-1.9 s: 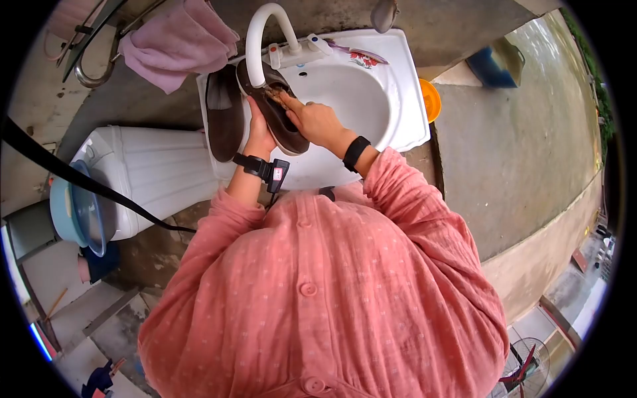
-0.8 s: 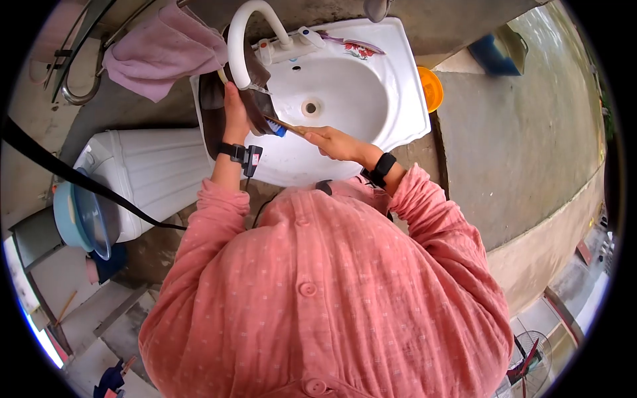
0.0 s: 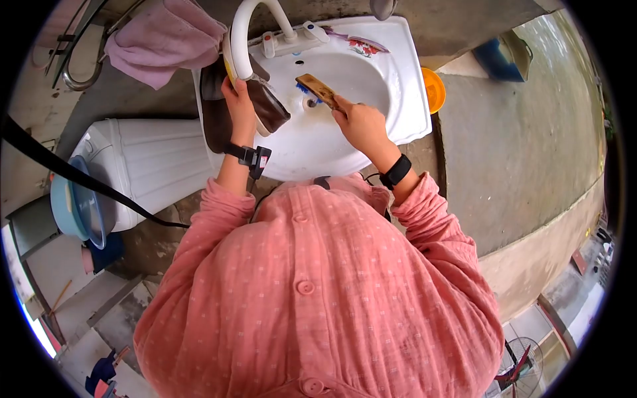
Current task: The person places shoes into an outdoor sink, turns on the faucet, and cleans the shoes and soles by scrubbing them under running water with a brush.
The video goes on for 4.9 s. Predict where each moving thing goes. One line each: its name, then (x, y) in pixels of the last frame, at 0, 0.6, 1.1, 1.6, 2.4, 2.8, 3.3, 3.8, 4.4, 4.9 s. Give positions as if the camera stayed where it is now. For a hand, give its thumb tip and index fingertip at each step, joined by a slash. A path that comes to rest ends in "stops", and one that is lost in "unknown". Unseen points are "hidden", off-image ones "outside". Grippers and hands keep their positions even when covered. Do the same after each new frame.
brown slip-on shoe: (258, 92) (272, 97) (254, 104) (258, 99) (265, 101) (256, 98) (261, 99) (251, 87) (262, 79) (246, 98)
wooden scrub brush with blue bristles: (320, 93) (286, 86) (269, 101) (267, 94) (269, 89) (271, 94) (267, 91) (274, 109) (293, 116) (311, 96)
left hand: (240, 78)/(230, 72) (239, 90)/(272, 82) (226, 94)/(259, 85) (230, 90)/(263, 81) (235, 87)/(266, 80) (228, 86)/(259, 79) (230, 88)/(261, 81) (218, 74)/(245, 68) (262, 84)/(243, 69) (250, 111)/(235, 89)
right hand: (338, 112)/(340, 100) (290, 95)/(292, 75) (281, 113)/(276, 97) (285, 112)/(279, 95) (276, 99)/(273, 85) (294, 110)/(287, 93) (281, 107)/(274, 90) (298, 123)/(286, 120) (307, 137)/(307, 122) (329, 114)/(328, 115)

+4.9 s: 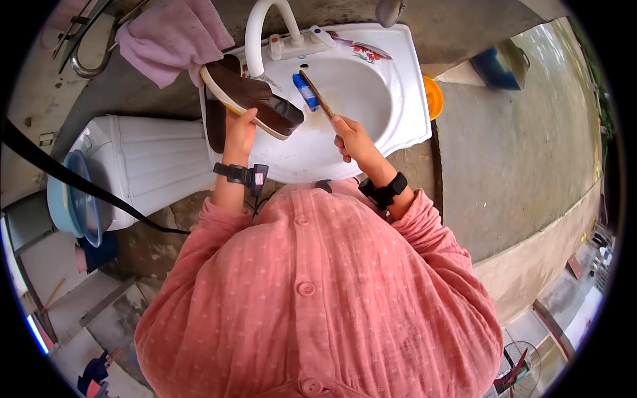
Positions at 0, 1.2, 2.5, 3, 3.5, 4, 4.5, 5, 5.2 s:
brown slip-on shoe: (252, 99) (264, 135) (272, 129) (262, 129) (256, 152) (263, 148) (276, 139) stops
wooden scrub brush with blue bristles: (317, 98) (308, 94) (292, 102) (347, 114) (333, 114) stops
yellow soap bar: hidden hidden hidden hidden outside outside outside (350, 10) (289, 90)
left hand: (256, 111)/(241, 89) (242, 135)/(269, 126) (251, 118)/(272, 116) (258, 131)/(248, 111) (226, 148)/(244, 140) (234, 142)/(250, 136) (248, 133)/(267, 133) (250, 156)/(245, 145) (255, 159)/(242, 142)
right hand: (335, 117)/(332, 118) (321, 126)/(323, 103) (299, 118)/(299, 105) (358, 126)/(359, 117) (282, 56)/(267, 55) (320, 55)/(324, 49) outside (321, 17)/outside (266, 93)/(264, 93)

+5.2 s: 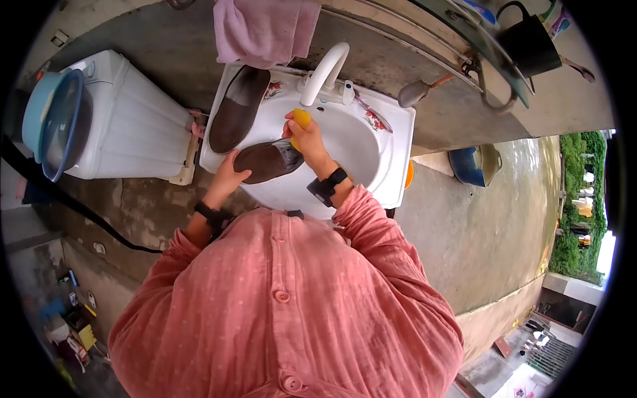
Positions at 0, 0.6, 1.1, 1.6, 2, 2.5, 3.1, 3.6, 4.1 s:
brown slip-on shoe: (269, 160) (269, 155) (269, 150) (266, 148) (265, 145) (282, 147) (297, 133) (274, 141) (260, 158)
yellow soap bar: (301, 124) (350, 100) (304, 120) (356, 95) (327, 119) (323, 140) (317, 168) (318, 181) (338, 164)
right hand: (290, 119)/(288, 118) (339, 105)/(334, 103) (288, 121)/(284, 122) (352, 94)/(356, 88) (319, 127)/(322, 127) (306, 154)/(305, 144) (303, 153)/(303, 149) (309, 162)/(310, 157) (340, 153)/(338, 145)

